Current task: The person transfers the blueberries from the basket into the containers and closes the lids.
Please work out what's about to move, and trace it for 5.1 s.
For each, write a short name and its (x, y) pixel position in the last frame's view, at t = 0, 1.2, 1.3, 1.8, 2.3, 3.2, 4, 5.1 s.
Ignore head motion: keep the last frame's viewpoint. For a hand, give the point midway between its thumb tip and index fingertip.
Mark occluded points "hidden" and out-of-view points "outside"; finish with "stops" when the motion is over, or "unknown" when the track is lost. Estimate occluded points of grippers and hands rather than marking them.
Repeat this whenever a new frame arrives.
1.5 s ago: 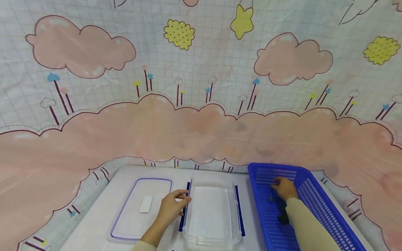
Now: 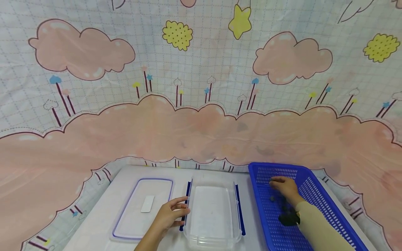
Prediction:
blueberry: (271, 183) (251, 180) (250, 180) (246, 177) (234, 176) (215, 176) (204, 185) (196, 192)
right hand: (267, 181) (246, 181) (245, 180) (242, 177) (230, 176) (210, 175) (199, 184) (201, 185)

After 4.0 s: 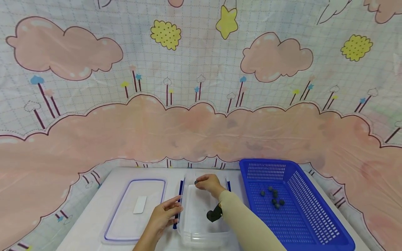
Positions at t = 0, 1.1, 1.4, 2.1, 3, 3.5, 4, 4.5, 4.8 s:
blueberry: (196, 183) (189, 190) stops
right hand: (192, 183) (193, 183) (216, 162) (270, 169) (268, 185) (267, 188) (266, 189) (266, 188) (267, 185)

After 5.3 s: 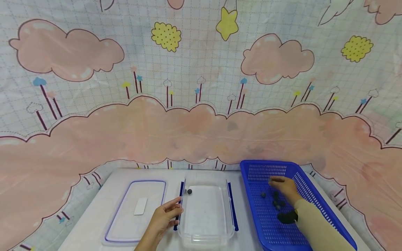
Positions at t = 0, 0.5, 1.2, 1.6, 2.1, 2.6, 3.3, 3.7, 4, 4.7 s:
blueberry: (270, 182) (266, 183) (256, 186) (250, 184) (241, 181) (228, 183) (213, 181) (206, 180) (200, 183) (197, 186)
right hand: (266, 180) (261, 182) (251, 185) (245, 183) (236, 182) (223, 184) (208, 182) (201, 181) (195, 183) (192, 187)

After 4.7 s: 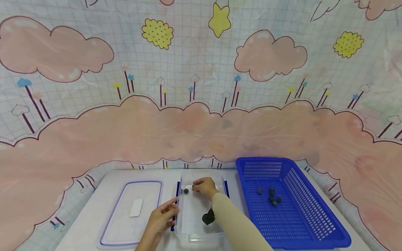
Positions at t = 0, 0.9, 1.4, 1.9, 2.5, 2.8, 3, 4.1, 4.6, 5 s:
right hand: (188, 186) (187, 188) (195, 172) (246, 154) (270, 172) (270, 181) (269, 184) stops

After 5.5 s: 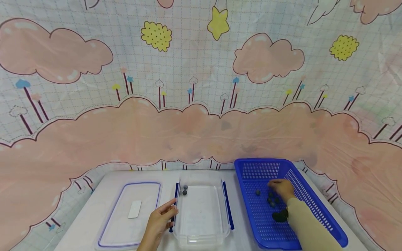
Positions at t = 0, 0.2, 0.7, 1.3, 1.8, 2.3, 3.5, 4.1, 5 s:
blueberry: (269, 185) (267, 184) (261, 181) (251, 181) (246, 183) (245, 185) (226, 180) (213, 178) (203, 176)
right hand: (265, 184) (264, 182) (258, 179) (247, 180) (242, 182) (240, 185) (222, 180) (210, 178) (198, 177)

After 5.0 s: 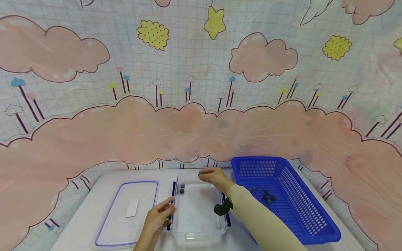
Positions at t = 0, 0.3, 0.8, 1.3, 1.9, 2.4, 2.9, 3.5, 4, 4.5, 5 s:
blueberry: (200, 174) (197, 174) (194, 180) (192, 183) (191, 186) (186, 188) stops
right hand: (195, 175) (192, 175) (189, 179) (187, 183) (186, 186) (186, 185) (202, 164) (253, 165) (263, 180) (263, 187) (262, 189)

